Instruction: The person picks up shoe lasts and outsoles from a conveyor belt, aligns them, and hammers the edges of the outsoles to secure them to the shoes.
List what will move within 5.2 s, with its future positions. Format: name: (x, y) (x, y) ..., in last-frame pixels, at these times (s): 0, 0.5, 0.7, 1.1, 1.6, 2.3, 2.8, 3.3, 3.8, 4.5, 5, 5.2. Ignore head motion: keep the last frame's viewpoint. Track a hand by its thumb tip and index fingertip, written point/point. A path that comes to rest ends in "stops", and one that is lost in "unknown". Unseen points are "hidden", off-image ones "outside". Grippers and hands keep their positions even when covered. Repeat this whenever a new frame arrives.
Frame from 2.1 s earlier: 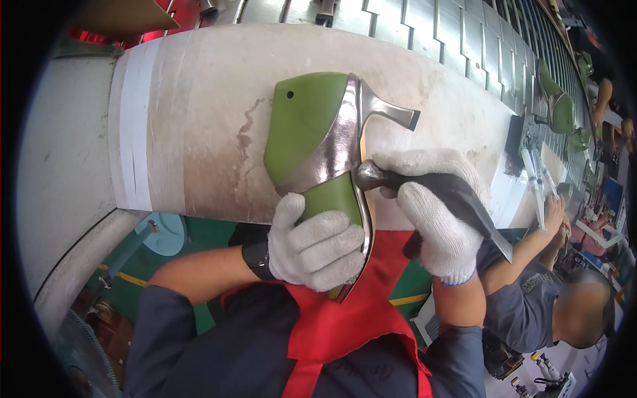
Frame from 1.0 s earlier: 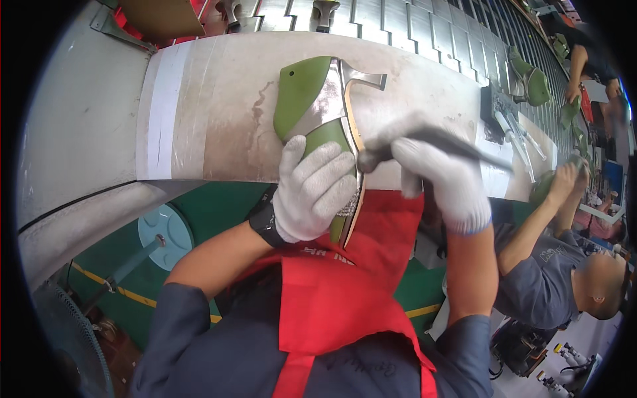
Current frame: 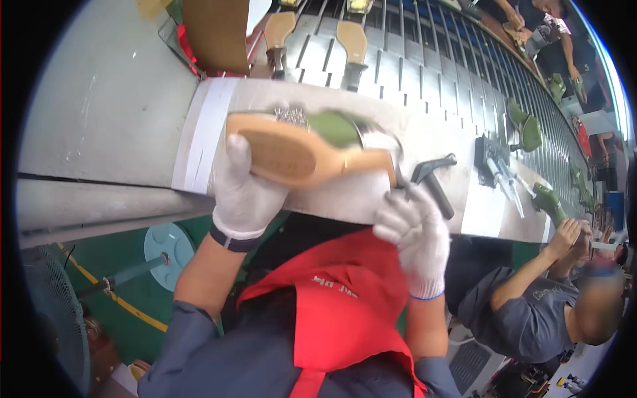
silver high-heeled shoe on green last: (318, 149) (472, 82) (464, 79) (473, 85) stops
tan outsole with silver heel: (352, 48) (352, 48) (352, 48) (352, 48) (392, 96) (390, 101) (398, 132) (399, 128) (396, 141) (390, 141) (371, 238) (393, 255)
green last with silver and glitter straps: (358, 6) (358, 6) (358, 6) (358, 6) (358, 6) outside (281, 92) (330, 174) (326, 186) (330, 189) (323, 144) (331, 175)
left hand: (238, 148)/(278, 118) (341, 188)/(348, 155) (343, 189)/(348, 155) (362, 93)/(339, 82) (393, 97)/(406, 84) (360, 5)/outside (244, 137)/(245, 71) (321, 251)/(338, 247) (312, 241)/(329, 235) (329, 254)/(359, 240) (326, 121)/(341, 38) (345, 158)/(367, 75)
right hand: (437, 207)/(409, 184) (481, 89)/(481, 84) (467, 80)/(473, 81) (403, 185)/(411, 161) (391, 124)/(401, 103) (389, 147)/(398, 132) (380, 184)/(394, 173) (397, 127)/(391, 157) (380, 152)/(390, 182) (387, 183)/(404, 171) (376, 255)/(361, 241) (378, 269)/(363, 251)

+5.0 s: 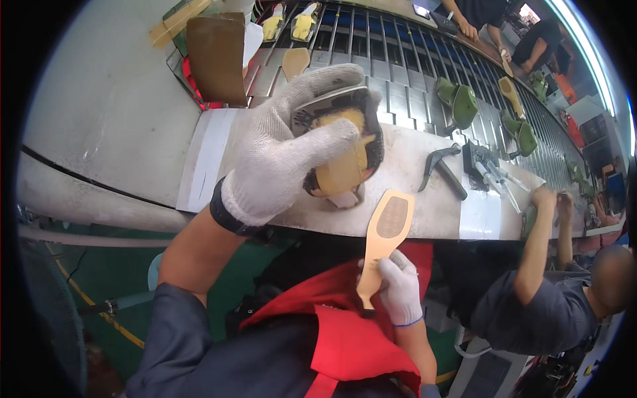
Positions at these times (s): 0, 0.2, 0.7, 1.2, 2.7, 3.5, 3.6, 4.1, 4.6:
tan outsole with silver heel: (381, 244) (401, 248) (369, 226) (368, 219) (408, 191) (306, 268) (298, 260) (263, 221) (258, 222)
green last with silver and glitter straps: (340, 149) (346, 169) (338, 162) (333, 161) (356, 183) (292, 207) (292, 197) (284, 187) (291, 191)
left hand: (345, 127)/(350, 72) (359, 149)/(369, 97) (376, 207)/(396, 135) (375, 231)/(397, 134) (386, 131)/(404, 89) (304, 219)/(296, 192) (285, 194)/(287, 183) (292, 221)/(260, 151) (288, 230)/(270, 161)
right hand: (386, 257)/(372, 247) (389, 260)/(375, 246) (356, 244)/(337, 231) (355, 240)/(339, 231) (412, 185)/(387, 178) (302, 281)/(310, 281) (293, 281)/(304, 278) (281, 266)/(287, 260) (274, 266)/(284, 264)

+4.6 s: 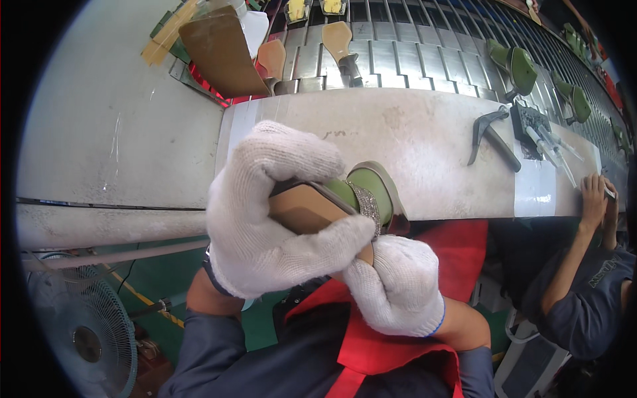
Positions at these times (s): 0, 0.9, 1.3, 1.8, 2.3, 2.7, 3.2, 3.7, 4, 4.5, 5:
tan outsole with silver heel: (318, 219) (392, 191) (398, 225) (389, 210) (396, 193) (421, 191) (423, 200) (425, 187) (416, 202) (375, 203) (368, 213)
green last with silver and glitter straps: (358, 199) (368, 192) (375, 196) (368, 198) (371, 189) (390, 183) (394, 186) (392, 185) (387, 185) (367, 176) (369, 180)
left hand: (353, 229)/(326, 160) (351, 93)/(368, 100) (371, 100)/(408, 129) (368, 98)/(410, 135) (401, 92)/(416, 111) (434, 94)/(428, 103) (442, 109)/(431, 96) (438, 95)/(436, 95) (402, 131)/(399, 92) (360, 222)/(350, 176) (368, 229)/(354, 184)
right hand: (339, 264)/(349, 260) (406, 243)/(415, 214) (405, 209)/(404, 180) (397, 186)/(392, 157) (400, 142)/(403, 117) (422, 145)/(424, 134) (408, 153)/(422, 140) (409, 195)/(422, 165) (392, 155)/(403, 134) (381, 204)/(382, 153) (391, 200)/(380, 163)

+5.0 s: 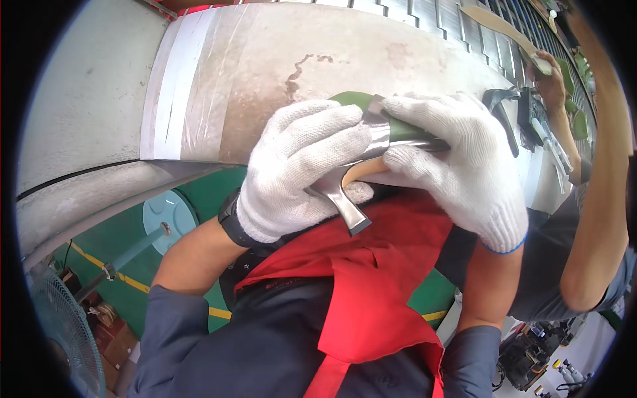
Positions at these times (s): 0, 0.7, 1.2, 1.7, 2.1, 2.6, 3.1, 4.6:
black cobbler's hammer: (495, 99) (492, 99) (471, 122) (502, 163) (512, 148) (502, 176) (440, 219) (507, 157)
tan outsole with silver heel: (370, 167) (410, 154) (439, 139) (432, 137) (444, 136) (440, 139) (421, 142) (430, 136)
green last with silver and glitter straps: (378, 124) (407, 123) (423, 127) (422, 128) (428, 117) (424, 127) (415, 122) (420, 121)
left hand: (362, 187)/(364, 127) (384, 189)/(403, 98) (404, 152)/(455, 92) (398, 158)/(455, 99) (402, 159)/(458, 102) (402, 154)/(458, 95) (394, 187)/(436, 92) (422, 143)/(439, 81)
right hand: (402, 156)/(394, 105) (484, 136)/(496, 110) (481, 124)/(489, 98) (498, 159)/(498, 128) (487, 132)/(482, 113) (474, 164)/(486, 132) (404, 191)/(440, 165) (484, 135)/(485, 118)

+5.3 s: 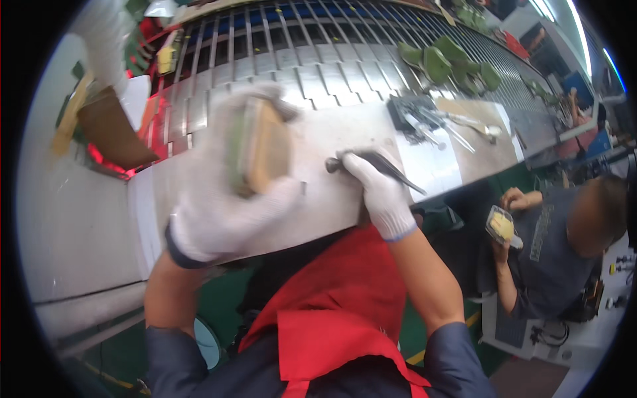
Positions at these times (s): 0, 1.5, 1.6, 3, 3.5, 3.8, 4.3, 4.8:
black cobbler's hammer: (373, 162) (352, 241) (352, 239) (345, 210) (314, 178) (293, 156) (309, 157) (360, 227)
tan outsole with silver heel: (267, 147) (284, 211) (286, 212) (288, 209) (298, 215) (300, 211) (294, 214) (290, 211)
green last with silver and glitter straps: (239, 149) (255, 211) (256, 210) (261, 213) (269, 219) (272, 217) (267, 214) (261, 211)
left hand: (285, 172)/(266, 80) (293, 247)/(282, 237) (293, 247)/(282, 238) (294, 255)/(289, 248) (301, 261)/(298, 257) (304, 259)/(302, 260) (299, 258)/(295, 251) (300, 252)/(284, 240)
right hand: (353, 159)/(348, 153) (335, 249)/(330, 229) (334, 247)/(330, 227) (319, 231)/(316, 217) (293, 194)/(290, 175) (272, 173)/(273, 160) (288, 181)/(287, 176) (353, 239)/(354, 198)

